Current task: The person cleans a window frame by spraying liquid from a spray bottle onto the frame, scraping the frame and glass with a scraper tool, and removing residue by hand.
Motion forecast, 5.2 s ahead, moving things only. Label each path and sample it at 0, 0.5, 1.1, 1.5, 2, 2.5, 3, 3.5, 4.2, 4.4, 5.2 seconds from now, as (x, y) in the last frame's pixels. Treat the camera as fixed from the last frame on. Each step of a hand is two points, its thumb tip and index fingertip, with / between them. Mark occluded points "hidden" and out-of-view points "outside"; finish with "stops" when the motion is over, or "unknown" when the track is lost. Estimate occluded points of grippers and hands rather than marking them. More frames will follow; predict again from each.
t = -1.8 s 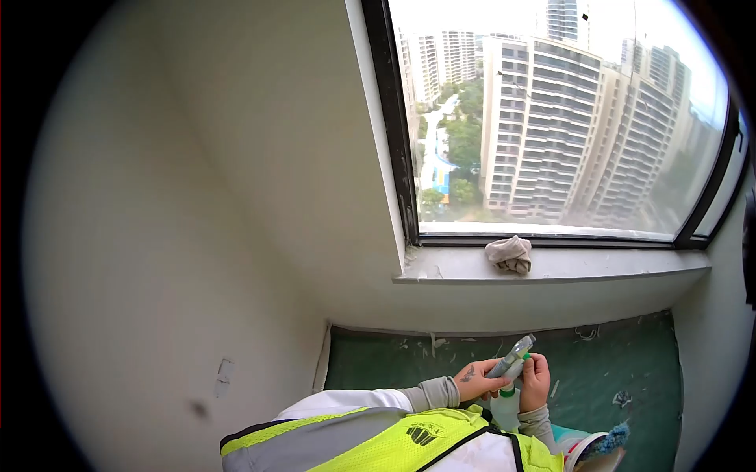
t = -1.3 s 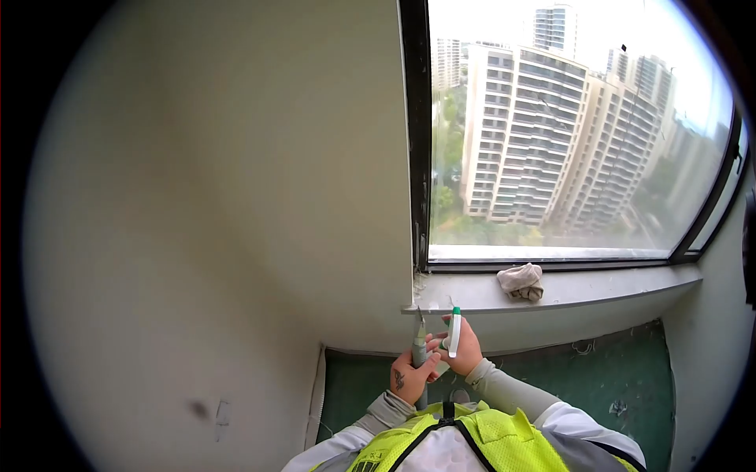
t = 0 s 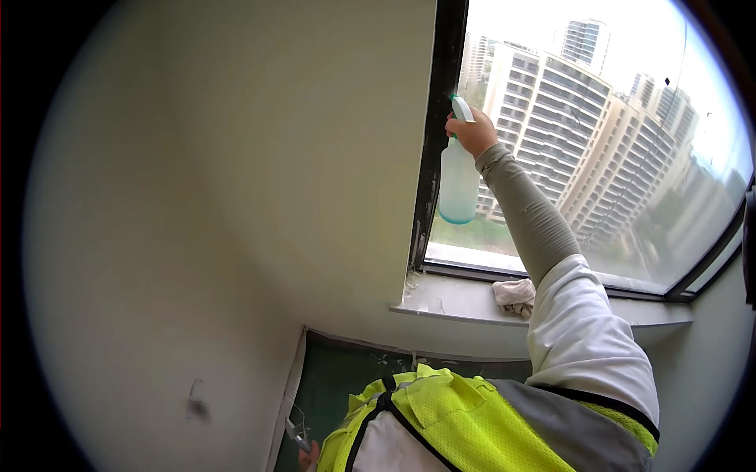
translucent spray bottle with green nozzle: (458, 171) (443, 249) (430, 283) (427, 298) (435, 321) (531, 445) outside hidden hidden hidden hidden
metal scraper with grey handle: (300, 439) (302, 454) (310, 461) (310, 468) (316, 465) (329, 421) (398, 417) (543, 424) (491, 266) (478, 233) (464, 202)
left hand: (309, 437)/(306, 436) (309, 446)/(308, 445) (322, 454)/(322, 454) (325, 456)/(325, 456) (319, 450)/(320, 450) (320, 420)/(322, 421) (395, 422)/(395, 422) (539, 444)/(534, 425) (480, 262)/(491, 262) (465, 220)/(478, 222) (446, 191)/(459, 195)
right hand: (450, 122)/(450, 122) (435, 211)/(438, 206) (421, 250)/(424, 246) (416, 265)/(420, 263) (426, 291)/(434, 286) (535, 434)/(561, 425) outside (557, 468)/(551, 463) (509, 308)/(505, 293) (501, 260)/(493, 252) (488, 225)/(481, 218)

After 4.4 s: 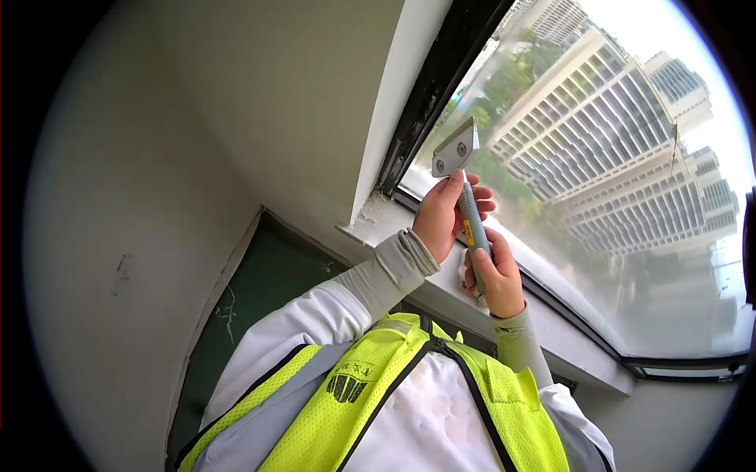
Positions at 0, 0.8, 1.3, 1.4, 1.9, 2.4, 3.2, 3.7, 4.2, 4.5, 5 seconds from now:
metal scraper with grey handle: (465, 197) (468, 144) (469, 141) (469, 141) (470, 139) (467, 135) (478, 126) (479, 119) (492, 109) (500, 109) (502, 103)
left hand: (454, 172)/(474, 182) (449, 117)/(467, 132) (449, 114)/(468, 129) (450, 114)/(468, 128) (449, 112)/(468, 127) (443, 108)/(463, 122) unknown
right hand: (478, 252)/(475, 231) (487, 192)/(483, 176) (489, 189)/(486, 172) (490, 188)/(487, 172) (489, 183)/(486, 169) (487, 178)/(483, 164) (502, 174)/(496, 160) (502, 165)/(496, 153) (521, 158)/(514, 146) (525, 159)/(518, 146) (528, 154)/(522, 141)

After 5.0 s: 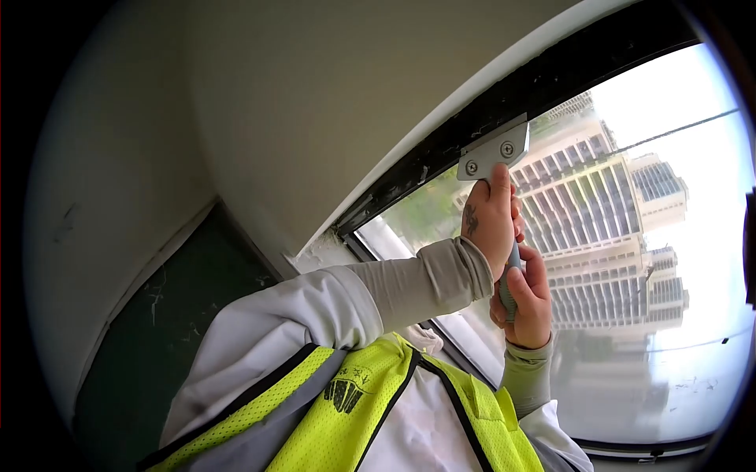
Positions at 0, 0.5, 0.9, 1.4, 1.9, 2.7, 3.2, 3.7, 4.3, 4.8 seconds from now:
metal scraper with grey handle: (504, 205) (508, 194) (517, 195) (528, 183) (549, 174) (600, 155) (641, 154) (659, 145) (656, 159) (657, 168)
left hand: (494, 162)/(507, 191) (504, 153)/(515, 183) (511, 154)/(523, 183) (523, 141)/(534, 173) (543, 129)/(554, 159) (599, 104)/(606, 138) (638, 101)/(645, 137) (655, 87)/(665, 124) (651, 105)/(660, 146) (655, 117)/(663, 157)
right hand: (511, 268)/(508, 248) (522, 262)/(518, 241) (531, 260)/(525, 241) (543, 253)/(535, 233) (565, 241)/(555, 223) (621, 228)/(606, 207) (659, 228)/(640, 204) (681, 220)/(661, 196) (672, 225)/(654, 201) (673, 235)/(657, 212)

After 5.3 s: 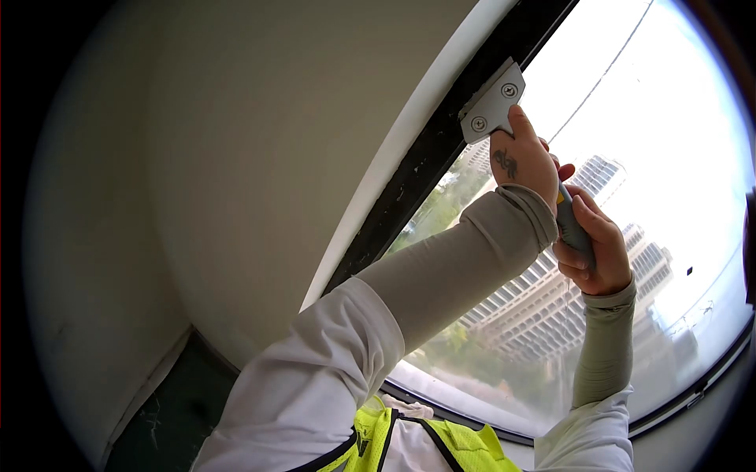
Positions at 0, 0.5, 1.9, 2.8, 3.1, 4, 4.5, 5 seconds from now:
metal scraper with grey handle: (533, 157) (549, 149) (399, 292) (458, 230) (458, 231) (463, 213) (476, 204) (454, 237)
left hand: (512, 116)/(537, 145) (525, 106)/(550, 135) (383, 264)/(400, 278) (443, 193)/(459, 216) (443, 193)/(459, 215) (445, 174)/(462, 196) (460, 165)/(475, 188) (434, 204)/(453, 222)
right hand: (582, 200)/(557, 193) (593, 195)/(570, 188) (430, 338)/(416, 316) (492, 284)/(473, 262) (492, 284)/(475, 264) (504, 265)/(484, 247) (518, 260)/(495, 244) (491, 289)/(475, 272)

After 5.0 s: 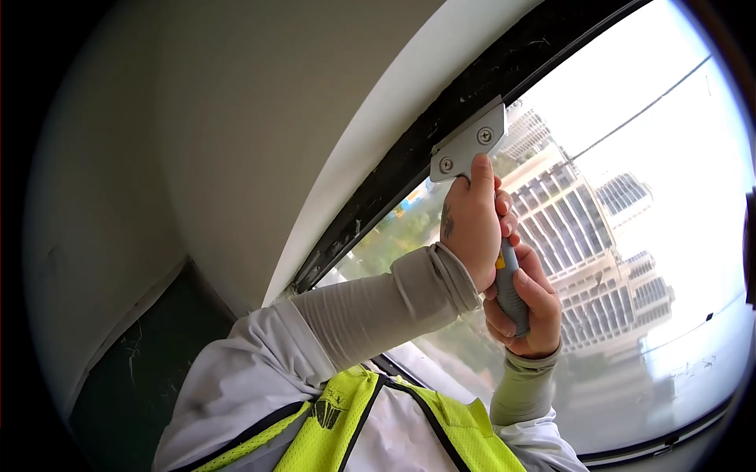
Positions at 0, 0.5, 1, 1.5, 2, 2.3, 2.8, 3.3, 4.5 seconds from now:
metal scraper with grey handle: (491, 204) (461, 223) (447, 230) (434, 237) (404, 255) (392, 264) (392, 272) (386, 268) (368, 274)
left hand: (476, 159)/(493, 187) (445, 180)/(463, 205) (433, 191)/(451, 214) (417, 199)/(437, 222) (383, 222)/(403, 240) (375, 234)/(394, 249) (374, 243)/(392, 258) (370, 239)/(389, 256) (351, 246)/(370, 260)
right hand: (521, 275)/(506, 251) (496, 281)/(481, 261) (482, 285)/(469, 266) (465, 289)/(457, 271) (433, 301)/(428, 285) (414, 309)/(411, 294) (415, 315)/(412, 301) (410, 307)/(405, 293) (390, 312)/(388, 301)

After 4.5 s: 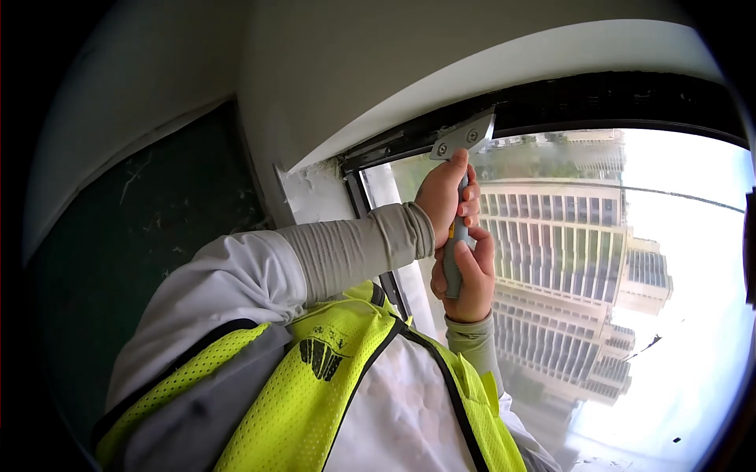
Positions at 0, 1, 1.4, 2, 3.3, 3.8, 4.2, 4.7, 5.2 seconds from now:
metal scraper with grey handle: (462, 189) (447, 190) (438, 186) (431, 193) (406, 188) (399, 186) (399, 184) (392, 183) (383, 185)
left hand: (460, 149)/(471, 176) (442, 152)/(453, 179) (432, 147)/(446, 173) (427, 158)/(440, 181) (401, 153)/(415, 174) (399, 152)/(407, 175) (399, 148)/(410, 172) (392, 151)/(400, 176) (382, 154)/(391, 175)
right hand: (463, 243)/(464, 230) (448, 242)/(450, 230) (442, 238)/(445, 229) (434, 241)/(437, 231) (409, 229)/(412, 222) (398, 226)/(402, 220) (399, 220)/(403, 215) (386, 221)/(393, 215) (382, 219)/(388, 213)

